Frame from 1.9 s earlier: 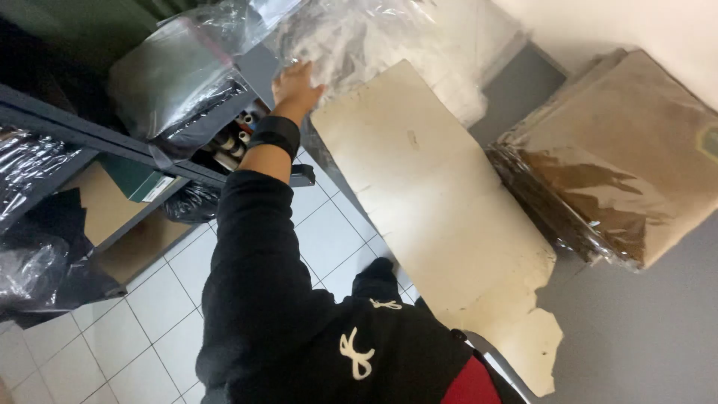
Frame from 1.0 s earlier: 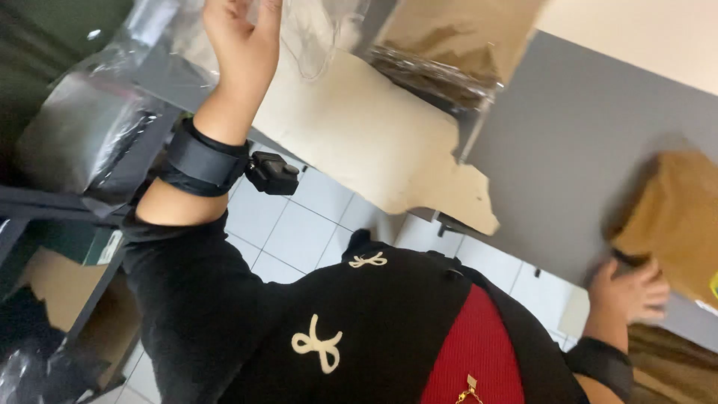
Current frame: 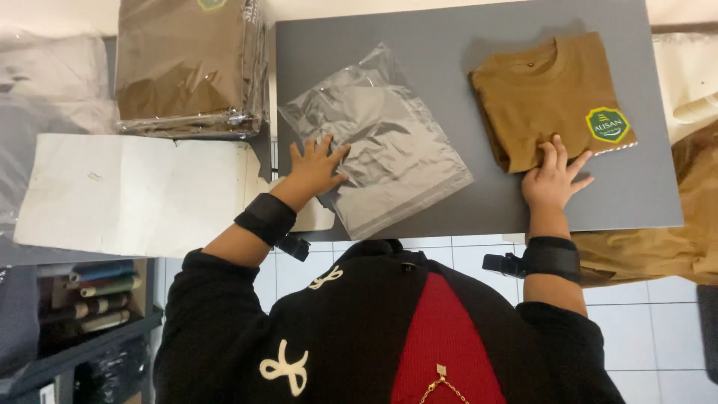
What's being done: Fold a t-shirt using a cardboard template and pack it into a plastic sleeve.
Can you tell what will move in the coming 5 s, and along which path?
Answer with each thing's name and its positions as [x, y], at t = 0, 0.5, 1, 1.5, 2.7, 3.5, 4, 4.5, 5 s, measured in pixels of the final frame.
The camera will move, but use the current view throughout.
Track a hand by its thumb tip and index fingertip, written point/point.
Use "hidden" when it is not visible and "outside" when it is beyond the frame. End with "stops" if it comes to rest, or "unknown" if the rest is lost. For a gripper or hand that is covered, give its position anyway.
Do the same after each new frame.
clear plastic sleeve: [378, 140] [366, 142] [308, 161] [305, 192] [305, 192] [305, 192] [305, 192] [292, 184] [333, 185]
folded brown t-shirt with green logo: [550, 101] [563, 122] [476, 180] [437, 207] [468, 244] [466, 179] [466, 259] [504, 281] [506, 304]
left hand: [348, 178]/[346, 143] [361, 202]/[364, 165] [363, 233]/[380, 198] [376, 230]/[366, 225] [394, 258]/[429, 247] [429, 147]/[410, 142] [407, 234]/[419, 207] [303, 231]/[307, 197] [351, 201]/[351, 201]
right hand: [539, 171]/[543, 143] [520, 197]/[531, 172] [506, 246]/[493, 230] [499, 250]/[468, 229] [494, 267]/[497, 248] [508, 160]/[536, 126] [476, 238]/[462, 215] [514, 265]/[520, 259] [512, 285]/[521, 279]

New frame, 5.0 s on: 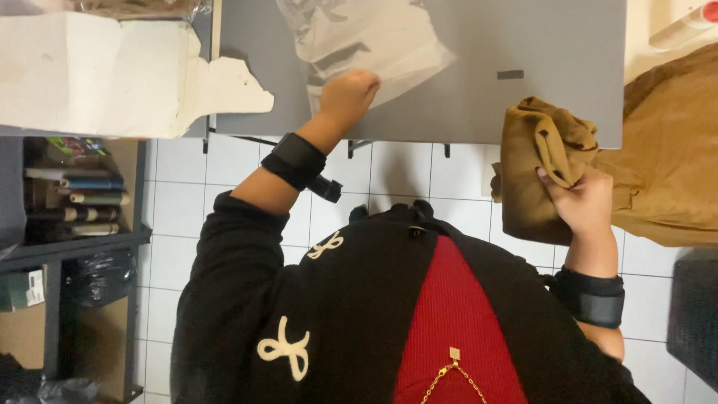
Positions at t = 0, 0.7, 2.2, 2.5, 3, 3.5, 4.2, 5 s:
clear plastic sleeve: [365, 47] [352, 40] outside outside outside outside [525, 30] [490, 19]
folded brown t-shirt with green logo: [544, 166] [462, 155] [517, 74] [483, 104] [477, 65] [511, 57] [520, 91] [520, 45]
left hand: [374, 90]/[373, 91] [393, 50]/[402, 41] [438, 52]/[461, 19] [446, 53]/[472, 11] [521, 90]/[540, 62] [484, 116]/[496, 97] [445, 86]/[473, 71] [416, 116]/[432, 94]
right hand: [540, 172]/[550, 166] [469, 167]/[474, 157] [529, 97]/[533, 72] [497, 114]/[499, 97] [492, 80]/[508, 55] [524, 60]/[534, 35] [548, 78]/[556, 58] [526, 41]/[524, 7]

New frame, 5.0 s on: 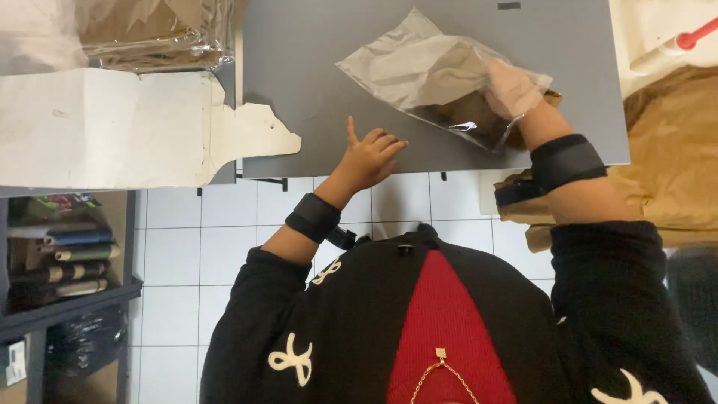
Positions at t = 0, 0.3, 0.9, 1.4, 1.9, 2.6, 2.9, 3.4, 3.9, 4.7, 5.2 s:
clear plastic sleeve: [445, 79] [438, 78] [415, 107] [409, 106] [388, 80] [382, 73] [397, 82] [416, 106] [414, 97] [428, 100] [433, 126]
folded brown t-shirt with green logo: [477, 95] [476, 89] [459, 118] [454, 114] [433, 101] [426, 80] [439, 93] [457, 119] [460, 119] [471, 114] [479, 129]
left hand: [390, 161]/[403, 141] [385, 142]/[398, 112] [372, 141]/[376, 138] [404, 147]/[402, 112] [438, 139]/[432, 120] [388, 120]/[380, 100] [359, 136]/[369, 115] [378, 162]/[389, 142] [397, 148]/[396, 150] [310, 95]/[305, 72] [374, 87]/[371, 69]
right hand: [482, 92]/[476, 64] [474, 122]/[490, 83] [509, 140]/[493, 125] [442, 144]/[426, 124] [412, 127]/[394, 104] [394, 125]/[371, 115] [400, 142]/[380, 125] [443, 183]/[419, 177] [458, 102]/[441, 72] [443, 112]/[438, 57] [455, 134]/[435, 87]

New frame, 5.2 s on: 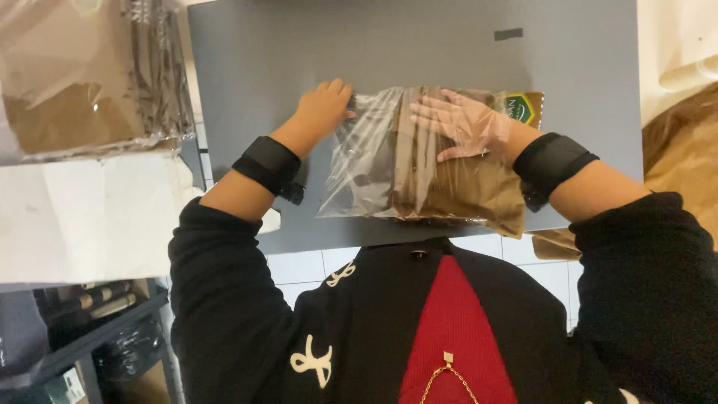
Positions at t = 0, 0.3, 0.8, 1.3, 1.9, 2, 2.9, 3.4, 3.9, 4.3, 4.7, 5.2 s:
clear plastic sleeve: [415, 154] [425, 157] [423, 149] [408, 141] [415, 167] [457, 164] [436, 112] [435, 134] [429, 63] [441, 139] [431, 146] [422, 137]
folded brown t-shirt with green logo: [463, 157] [468, 161] [465, 158] [454, 146] [462, 142] [481, 136] [440, 100] [436, 144] [430, 69] [438, 126] [426, 137] [409, 128]
left hand: [351, 117]/[346, 98] [348, 106]/[342, 96] [318, 68]/[323, 65] [421, 220]/[445, 187] [433, 152]/[440, 131] [425, 142]/[430, 124] [316, 103]/[309, 87] [303, 79]/[322, 83] [321, 63]/[321, 62] [385, 217]/[388, 215] [404, 253]/[417, 245] [368, 201]/[362, 168]
right hand: [439, 162]/[413, 115] [492, 156]/[489, 108] [497, 164]/[482, 132] [535, 165]/[536, 133] [497, 170]/[509, 125] [485, 183]/[493, 132] [518, 90]/[528, 54] [563, 94]/[541, 71] outside [517, 188]/[493, 183] [545, 171]/[515, 157] [505, 162]/[517, 165]

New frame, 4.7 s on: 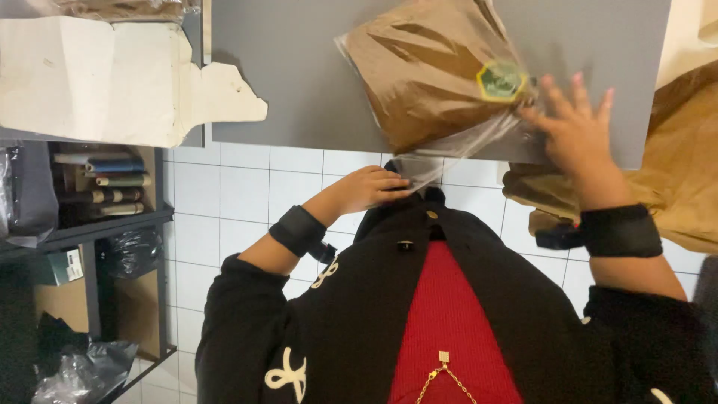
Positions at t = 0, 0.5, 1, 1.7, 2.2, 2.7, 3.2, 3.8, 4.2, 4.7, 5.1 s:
clear plastic sleeve: [435, 84] [428, 74] [439, 94] [475, 112] [481, 126] [484, 111] [502, 110] [488, 108] [466, 87] [458, 84] [465, 87]
folded brown t-shirt with green logo: [432, 73] [415, 61] [414, 91] [444, 112] [456, 122] [460, 112] [473, 111] [456, 105] [443, 81] [438, 85] [436, 87]
left hand: [387, 196]/[402, 189] [360, 138]/[359, 101] [388, 196]/[400, 193] [342, 89]/[351, 81] [415, 74]/[413, 51] [411, 67]/[411, 44] [405, 101]/[407, 47] [380, 125]/[364, 89] [369, 110]/[366, 89] [363, 104]/[362, 104] [367, 114]/[365, 115]
right hand: [552, 131]/[523, 111] [512, 116]/[524, 124] [514, 88]/[553, 71] [571, 100]/[560, 91] [521, 100]/[529, 91] [558, 104]/[572, 111] [570, 128]/[540, 144] [579, 162]/[569, 164] [535, 117]/[528, 79] [525, 92]/[509, 78] [519, 92]/[477, 80]

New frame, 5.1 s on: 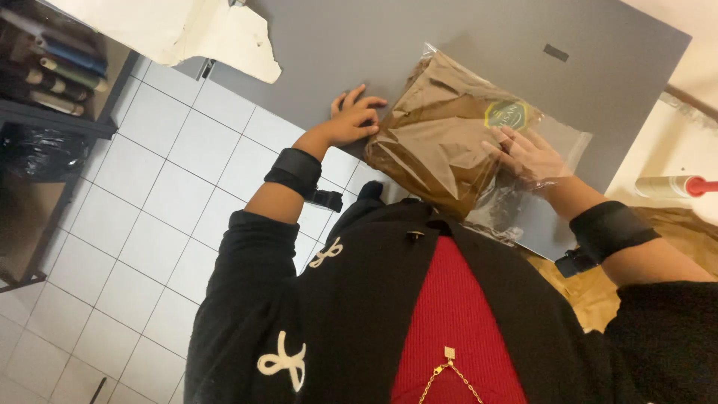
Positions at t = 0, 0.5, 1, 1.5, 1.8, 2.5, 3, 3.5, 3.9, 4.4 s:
clear plastic sleeve: [471, 144] [467, 146] [478, 139] [478, 140] [474, 136] [477, 143] [468, 161] [451, 163] [471, 160] [601, 78]
folded brown t-shirt with green logo: [447, 132] [451, 144] [464, 140] [464, 144] [463, 140] [458, 140] [454, 153] [442, 160] [462, 156] [582, 96]
left hand: [376, 130]/[373, 130] [372, 130]/[367, 130] [381, 131]/[378, 128] [383, 132]/[377, 130] [383, 132]/[379, 130] [424, 74]/[432, 53] [429, 90]/[439, 77] [504, 112]/[499, 94] [540, 138]/[535, 131] outside
right hand: [512, 166]/[484, 142] [533, 187]/[501, 161] [506, 130]/[505, 102] [493, 131]/[487, 99] [484, 136]/[482, 85] [507, 151]/[515, 107] [552, 218]/[528, 211] [484, 274]/[478, 267] [476, 266]/[469, 250] [638, 154]/[655, 125]

